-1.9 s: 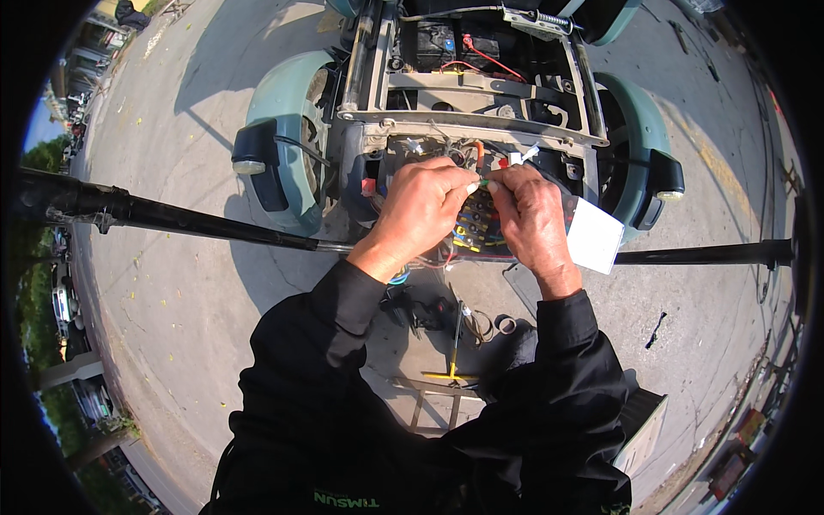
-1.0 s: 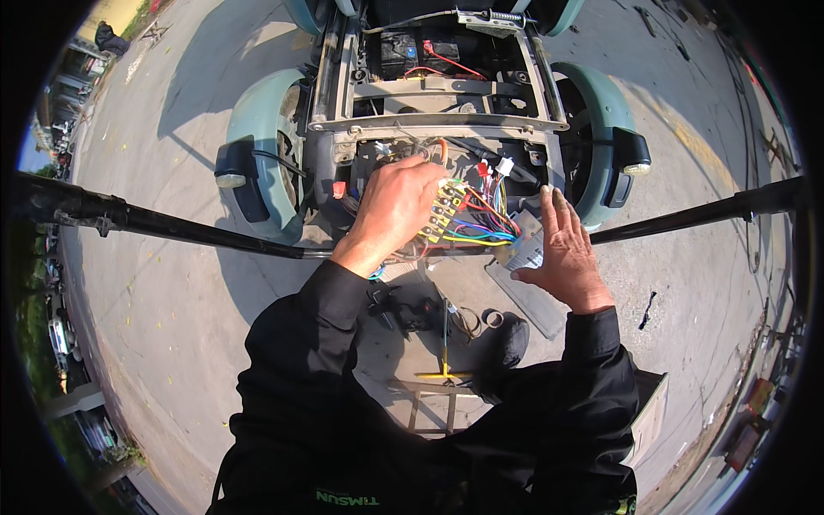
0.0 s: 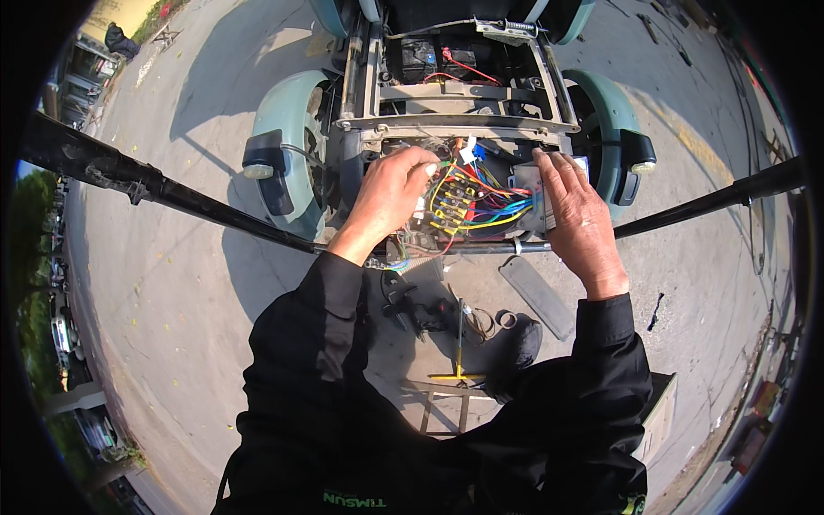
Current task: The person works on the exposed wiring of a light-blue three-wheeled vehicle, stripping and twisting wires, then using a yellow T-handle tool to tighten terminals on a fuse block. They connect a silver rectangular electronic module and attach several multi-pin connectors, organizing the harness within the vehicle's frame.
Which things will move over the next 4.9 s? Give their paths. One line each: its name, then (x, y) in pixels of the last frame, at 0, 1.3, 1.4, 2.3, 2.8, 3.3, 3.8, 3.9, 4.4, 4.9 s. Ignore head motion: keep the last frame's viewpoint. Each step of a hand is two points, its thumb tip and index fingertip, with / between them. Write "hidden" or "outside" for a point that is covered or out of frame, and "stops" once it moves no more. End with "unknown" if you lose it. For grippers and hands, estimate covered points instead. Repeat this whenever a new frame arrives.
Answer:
silver finned controller module: (543, 196) (552, 304) (551, 305) (545, 310) (538, 264) (514, 183) (515, 175) (515, 179) (515, 171) (515, 171)
left hand: (430, 167)/(432, 158) (477, 285)/(442, 240) (473, 282)/(436, 236) (484, 273)/(475, 224) (494, 273)/(497, 256) (513, 257)/(512, 234) (534, 264)/(524, 225) (541, 265)/(521, 219) (481, 292)/(473, 226) (404, 281)/(410, 262)
right hand: (562, 202)/(540, 155) (532, 290)/(535, 269) (532, 289)/(528, 272) (522, 306)/(517, 285) (536, 305)/(527, 210) (541, 196)/(510, 160) (547, 191)/(537, 170) (543, 186)/(545, 165) (582, 217)/(592, 206) (454, 362)/(456, 359)

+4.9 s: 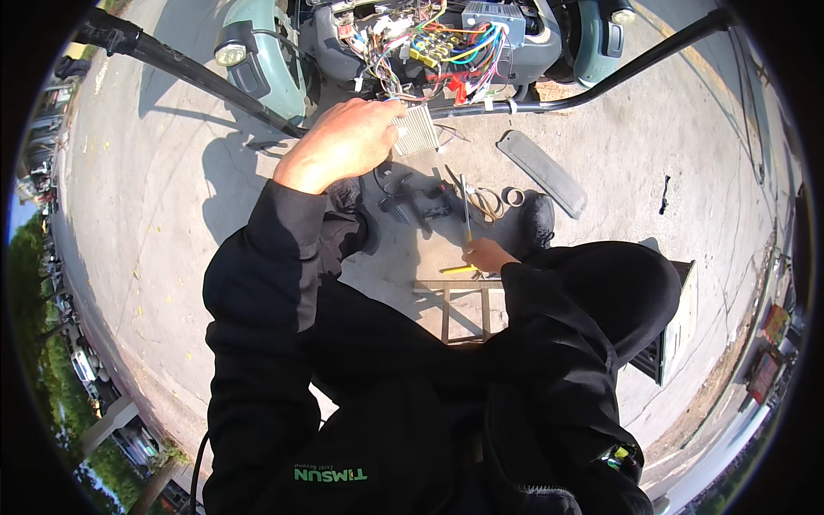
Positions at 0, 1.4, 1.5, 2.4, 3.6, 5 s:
clear plastic terminal cover: hidden (522, 28) (521, 35) (436, 82) (428, 82) (430, 72)
left hand: (396, 125)/(399, 110) (386, 95)/(381, 93) (391, 85)/(375, 92) (403, 92)/(418, 60) (405, 97)/(403, 94) (412, 67)/(408, 59)
right hand: (466, 253)/(467, 251) (548, 18)/(516, 1) (545, 26)/(517, 8) (447, 95)/(443, 75) (487, 33)/(471, 17) (446, 68)/(450, 29)

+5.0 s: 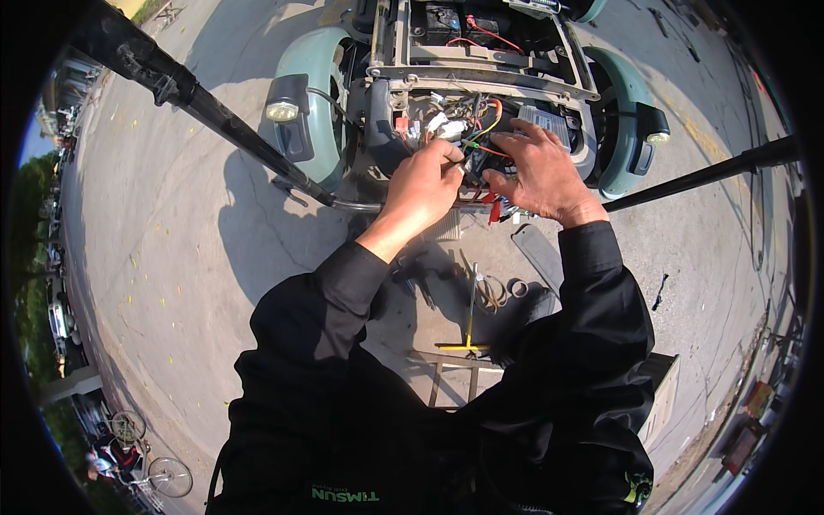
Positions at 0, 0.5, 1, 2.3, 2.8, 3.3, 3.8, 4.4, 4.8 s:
yellow terminal block with wires: (474, 167) (471, 162) (487, 164) (490, 153) (488, 152) (485, 158) (487, 158) (477, 173) (475, 171)
left hand: (455, 169)/(453, 157) (453, 166)/(450, 157) (477, 161)/(485, 172) (472, 154)/(481, 159) (469, 148)/(485, 153) (470, 151)/(481, 159) (470, 152)/(472, 145) (467, 174)/(468, 161) (466, 177)/(464, 162)
right hand: (487, 179)/(498, 136) (481, 178)/(502, 126) (477, 168)/(508, 123) (493, 150)/(515, 112) (483, 158)/(513, 123) (482, 160)/(510, 130) (484, 180)/(502, 136) (482, 180)/(498, 139) (478, 180)/(495, 138)

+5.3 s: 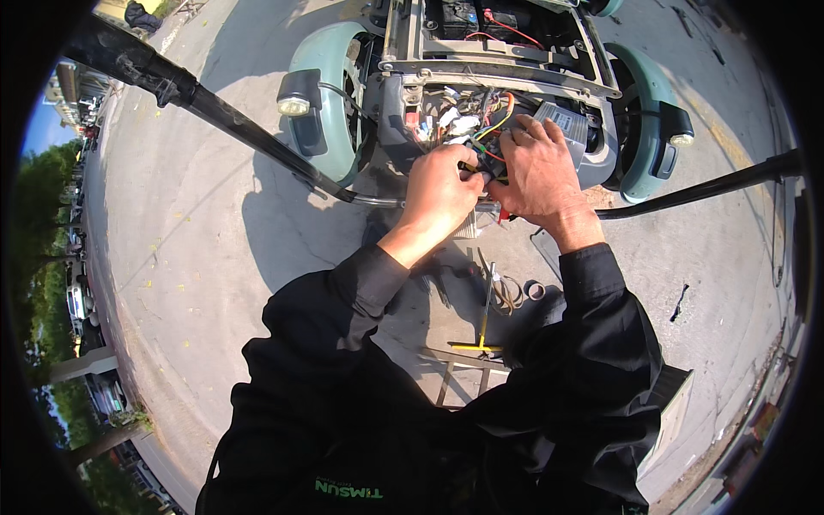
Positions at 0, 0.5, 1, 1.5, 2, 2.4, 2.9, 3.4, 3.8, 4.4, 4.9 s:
yellow terminal block with wires: (485, 167) (482, 165) (484, 165) (491, 166) (495, 166) (490, 160) (497, 166) (497, 165) (503, 163) (495, 147) (484, 152)
left hand: (476, 175)/(474, 163) (476, 178)/(473, 156) (477, 175)/(472, 153) (482, 173)/(477, 152) (480, 172)/(488, 155) (485, 175)/(493, 158) (494, 152)/(499, 157) (498, 151)/(503, 156) (497, 148)/(499, 152) (480, 156)/(480, 161) (476, 168)/(479, 162)
right hand: (494, 181)/(512, 140) (499, 180)/(509, 133) (505, 174)/(504, 134) (509, 177)/(491, 138) (512, 178)/(490, 141) (509, 176)/(486, 134) (518, 154)/(500, 117) (522, 163)/(502, 117) (548, 178)/(544, 163) (573, 123)/(573, 113) (507, 154)/(505, 134)

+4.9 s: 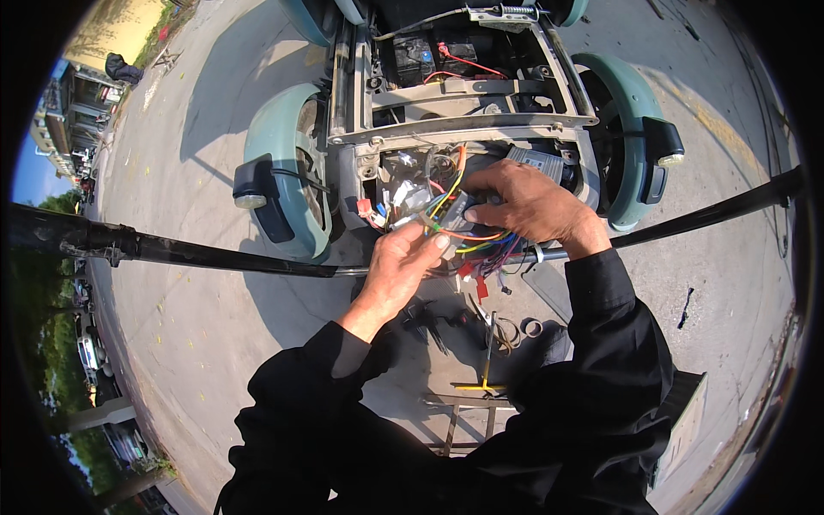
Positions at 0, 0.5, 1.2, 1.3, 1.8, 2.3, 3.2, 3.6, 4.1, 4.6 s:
silver finned controller module: (536, 167) (536, 167) (536, 167) (536, 167) (536, 167) (536, 167) (536, 167) (536, 167) (536, 167) (522, 178)
left hand: (444, 239)/(449, 227) (443, 255)/(447, 237) (452, 254)/(452, 232) (453, 254)/(454, 233) (447, 258)/(454, 238) (444, 250)/(447, 233) (445, 204)/(459, 206) (440, 196)/(455, 202) (450, 211)/(460, 204) (446, 237)/(462, 236)
right hand: (473, 221)/(472, 193) (475, 232)/(474, 206) (478, 221)/(474, 199) (478, 222)/(476, 200) (486, 222)/(473, 199) (483, 212)/(470, 191) (471, 217)/(482, 211) (468, 209)/(481, 199) (488, 194)/(493, 190) (532, 176)/(538, 156)

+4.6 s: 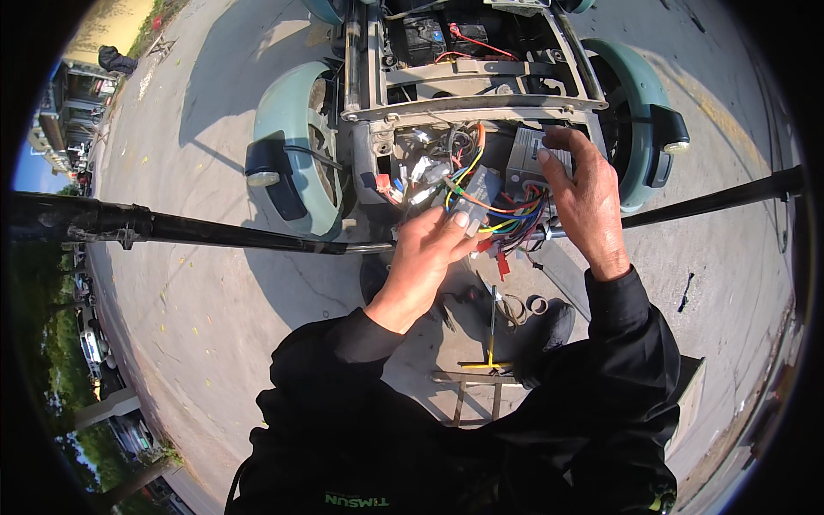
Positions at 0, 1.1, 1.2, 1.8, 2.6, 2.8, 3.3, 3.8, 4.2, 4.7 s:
silver finned controller module: (534, 157) (545, 152) (552, 165) stops
white multi-pin harness connector: hidden (436, 192) (438, 192) (444, 193) (454, 207) (443, 198) (432, 194) (443, 163) (444, 184) (445, 194)
left hand: (463, 212)/(477, 212) (469, 254)/(467, 232) (437, 228)/(434, 214) (436, 207)/(433, 201) (411, 219)/(410, 219) (427, 195)/(423, 200) (433, 184)/(433, 193) (445, 168)/(449, 173) (440, 184)/(449, 187) (441, 197)/(450, 195)
right hand: (547, 155)/(551, 136) (533, 179)/(526, 154) (513, 201)/(494, 165) (459, 239)/(459, 215) (445, 225)/(431, 229) (436, 218)/(420, 221) (419, 233)/(417, 238) (423, 288)/(417, 272) (507, 273)/(505, 264) (533, 248)/(532, 228)

